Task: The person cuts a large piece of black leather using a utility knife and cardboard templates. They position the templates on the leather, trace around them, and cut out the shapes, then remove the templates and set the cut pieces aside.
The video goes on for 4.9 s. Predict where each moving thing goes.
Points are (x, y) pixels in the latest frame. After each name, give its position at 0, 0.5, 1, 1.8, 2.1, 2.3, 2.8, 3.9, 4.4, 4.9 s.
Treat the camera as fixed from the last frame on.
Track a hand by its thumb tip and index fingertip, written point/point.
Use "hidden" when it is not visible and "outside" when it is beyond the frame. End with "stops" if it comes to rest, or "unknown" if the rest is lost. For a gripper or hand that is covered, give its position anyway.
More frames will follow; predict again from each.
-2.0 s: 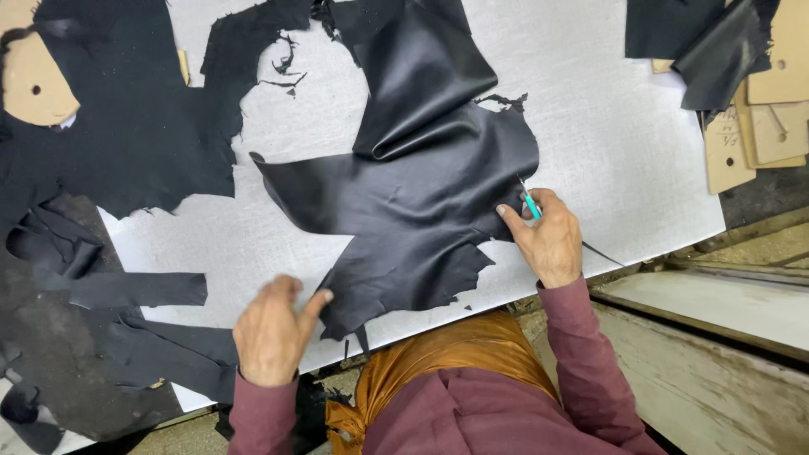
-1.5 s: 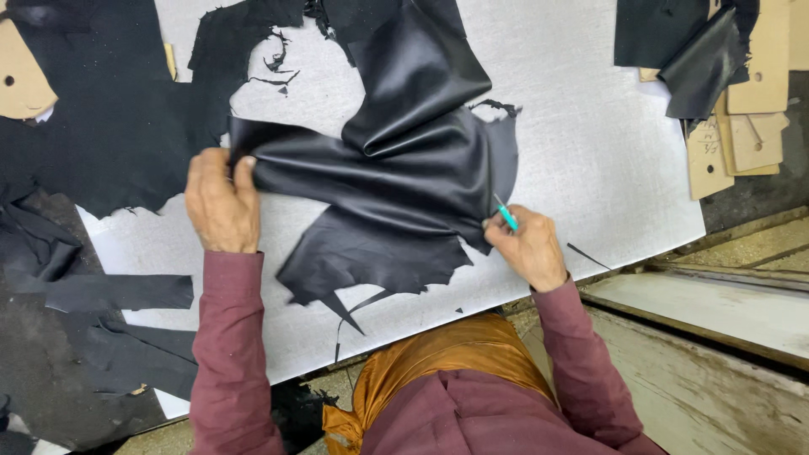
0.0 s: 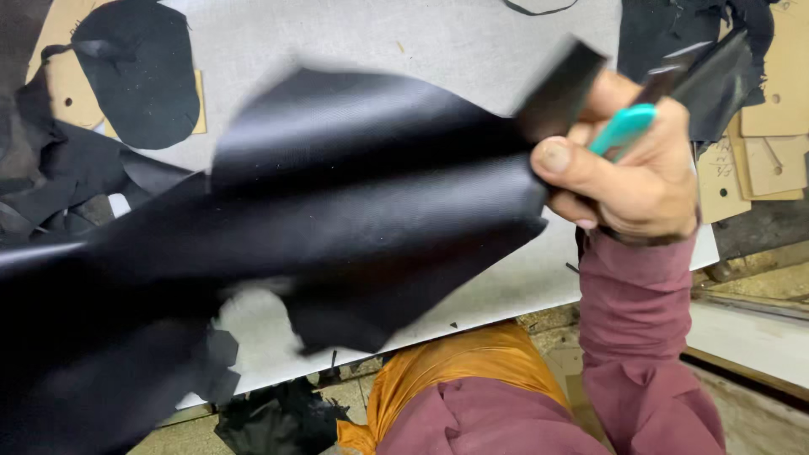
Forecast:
large black leather piece: (316, 221) (486, 108) (461, 107) (447, 149) (452, 148) (446, 138) (458, 151) (448, 136) (445, 149) (435, 167)
teal utility knife: (628, 123) (620, 210) (592, 186) (609, 251) (618, 256) (629, 257) (647, 261) (590, 160) (596, 161) (599, 162)
left hand: (290, 243)/(246, 212) (443, 107)/outside (312, 242)/(325, 207) (435, 214)/(430, 168) (467, 148)/(441, 89) (525, 204)/(493, 135) (556, 276)/(540, 209) (501, 230)/(474, 169) (538, 299)/(523, 227) (387, 271)/(337, 228)
right hand: (562, 145)/(549, 114) (590, 195)/(606, 198) (563, 187)/(594, 177) (589, 243)/(601, 239) (600, 251)/(606, 242) (607, 252)/(609, 246) (620, 252)/(636, 236) (569, 160)/(586, 159) (574, 159)/(590, 148) (577, 161)/(592, 147)

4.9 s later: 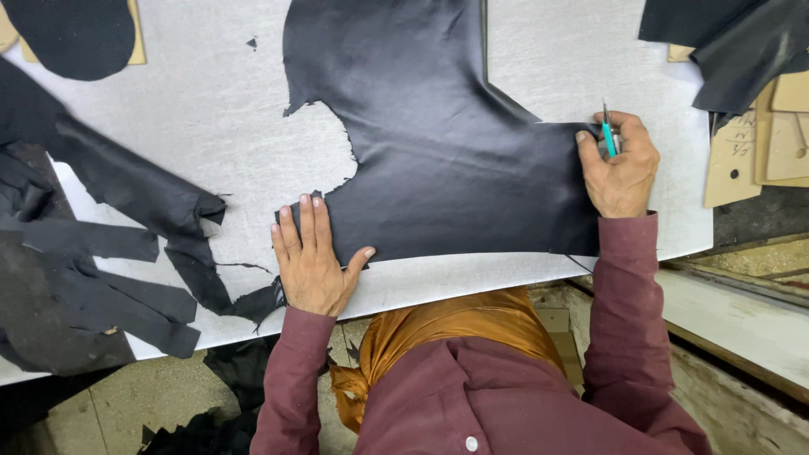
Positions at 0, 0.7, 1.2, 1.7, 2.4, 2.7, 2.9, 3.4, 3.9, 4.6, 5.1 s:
large black leather piece: (423, 139) (426, 131) (426, 131) (426, 131) (426, 131) (426, 131) (426, 131) (426, 131) (445, 108) (445, 114) (449, 116)
teal utility knife: (608, 136) (613, 200) (609, 197) (612, 197) (628, 192) (640, 188) (641, 188) (632, 207) (614, 198) (628, 184) (606, 212)
left hand: (370, 250)/(315, 203) (458, 355)/(469, 318) outside (383, 406)/(406, 386) (386, 356)/(382, 349) (403, 341)/(401, 336) (416, 323)/(413, 316) (463, 315)/(463, 304) (347, 238)/(327, 223) (308, 236)/(295, 215) (348, 241)/(333, 216)
right hand: (583, 134)/(602, 119) (602, 194)/(614, 186) (602, 188)/(612, 182) (601, 190)/(614, 184) (623, 187)/(638, 182) (638, 184)/(653, 179) (639, 183)/(657, 177) (620, 194)/(636, 181) (606, 201)/(619, 193) (601, 184)/(614, 176) (599, 198)/(621, 172)

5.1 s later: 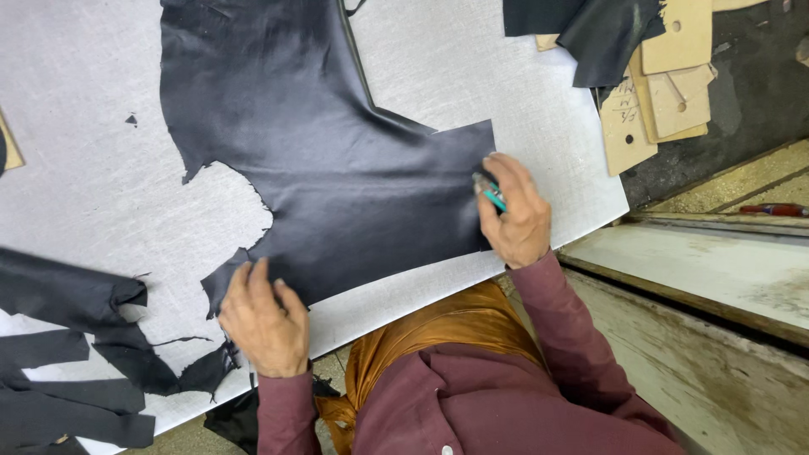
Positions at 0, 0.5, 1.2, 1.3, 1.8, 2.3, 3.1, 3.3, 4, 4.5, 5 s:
large black leather piece: (329, 145) (325, 162) (226, 252) (229, 252) (413, 310) (244, 186) (252, 192) (256, 189) (240, 187) (306, 189) (302, 186)
teal utility knife: (492, 196) (492, 218) (300, 99) (312, 109) (697, 201) (413, 64) (421, 61) (424, 46) (443, 118) (543, 116) (539, 145)
thin curved leather strip: (356, 8) (356, 8) (356, 8) (356, 8) (356, 8) (356, 8) (391, 65) (400, 62) (415, 29) stops
left hand: (272, 280)/(249, 262) (241, 294)/(233, 288) (76, 390)/(78, 369) (66, 409)/(70, 386) (26, 434)/(20, 430) (213, 281)/(159, 250) (303, 335)/(293, 313) (301, 340)/(290, 317) (293, 340)/(282, 324) (355, 352)/(344, 332) (251, 311)/(206, 314)
right hand: (483, 185)/(492, 158) (479, 234)/(478, 228) (297, 127)/(311, 101) (305, 130)/(318, 112) (624, 232)/(596, 204) (399, 72)/(405, 40) (408, 66)/(422, 49) (431, 48)/(446, 44) (423, 121)/(444, 123) (520, 126)/(534, 122) (508, 143)/(526, 149)

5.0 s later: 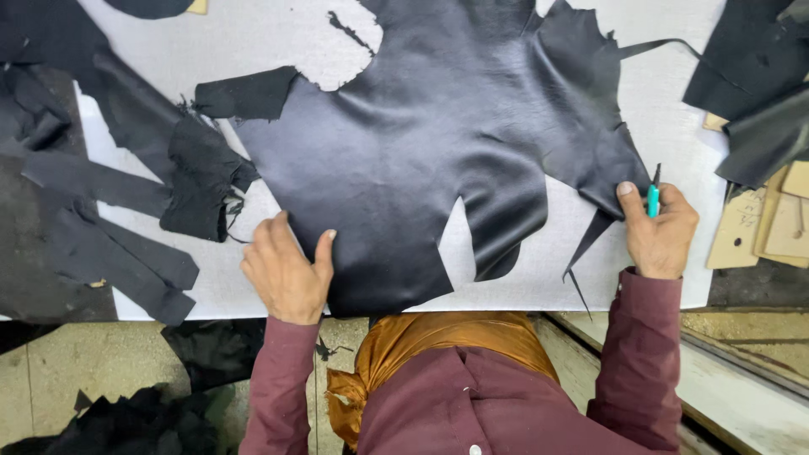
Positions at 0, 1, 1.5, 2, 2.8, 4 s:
large black leather piece: (423, 139) (419, 174) (419, 176) (408, 160) (419, 177) (437, 173)
teal utility knife: (654, 197) (605, 261) (605, 280) (623, 292) (592, 273) (605, 278)
left hand: (328, 233)/(287, 215) (439, 198)/(404, 139) (555, 251)/(561, 166) (532, 189)/(522, 106) (402, 188)/(355, 122) (456, 259)/(431, 198)
right hand: (626, 184)/(636, 196) (587, 248)/(593, 256) (586, 265)/(594, 269) (605, 270)/(617, 268) (576, 257)/(594, 250) (597, 265)/(620, 253)

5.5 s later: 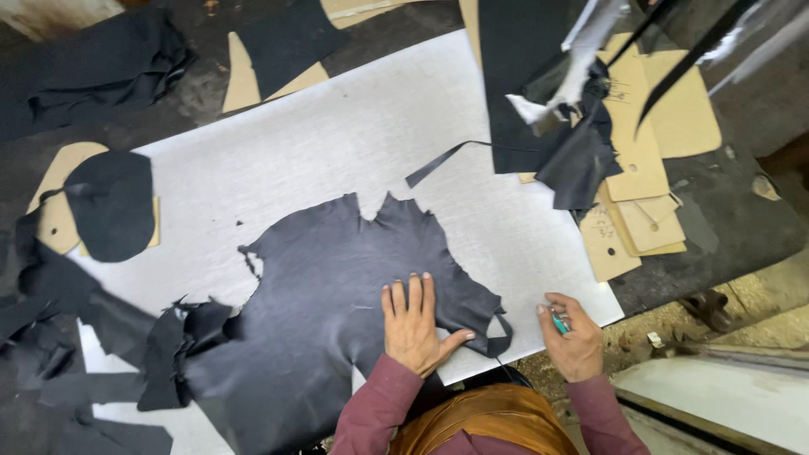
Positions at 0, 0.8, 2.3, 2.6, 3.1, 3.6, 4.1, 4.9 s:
large black leather piece: (335, 310) (335, 310) (329, 330) (333, 324) (348, 315) (334, 320) (339, 304) (345, 298)
teal utility knife: (559, 322) (556, 324) (407, 218) (405, 220) (455, 201) (371, 205) (365, 297) (446, 265)
left hand: (473, 333)/(422, 276) (489, 426)/(468, 366) (184, 342)/(164, 330) (184, 337)/(175, 323) (205, 284)/(197, 266) (199, 281)/(175, 272) (197, 264)/(187, 256) (426, 354)/(382, 289)
right hand: (539, 309)/(547, 293) (540, 310)/(548, 300) (392, 230)/(409, 226) (393, 224)/(407, 222) (451, 207)/(457, 199) (362, 210)/(373, 201) (363, 295)/(355, 266) (432, 268)/(441, 240)

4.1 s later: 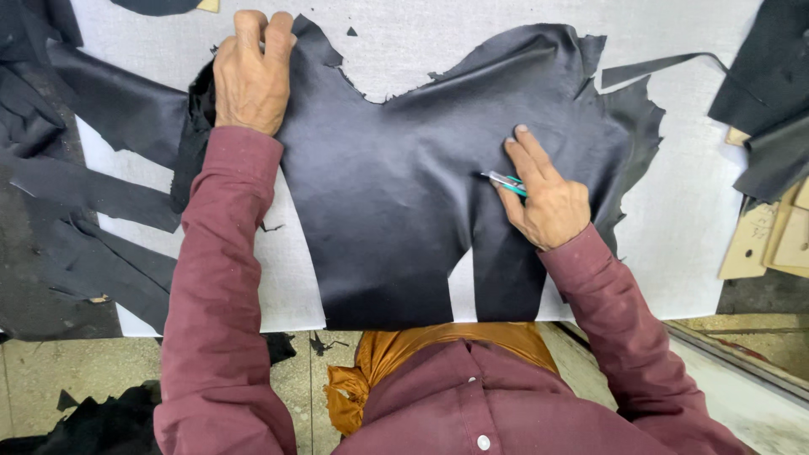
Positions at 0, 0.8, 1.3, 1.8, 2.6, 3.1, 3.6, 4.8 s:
large black leather piece: (436, 171) (450, 172) (447, 177) (452, 181) stops
teal utility knife: (507, 183) (616, 184) (634, 175) (684, 150) outside outside outside (548, 251)
flared cardboard template: hidden hidden hidden outside outside outside outside (410, 213)
left hand: (282, 40)/(280, 21) (545, 269)/(528, 181) (390, 188)/(330, 124) (476, 236)/(451, 148) (492, 216)/(476, 150) (492, 212)/(474, 150) (490, 207)/(471, 137) (350, 301)/(333, 280)
right hand: (502, 179)/(515, 141) (594, 180)/(631, 153) (631, 171)/(638, 167) (671, 134)/(705, 112) outside outside outside (524, 244)/(536, 222)

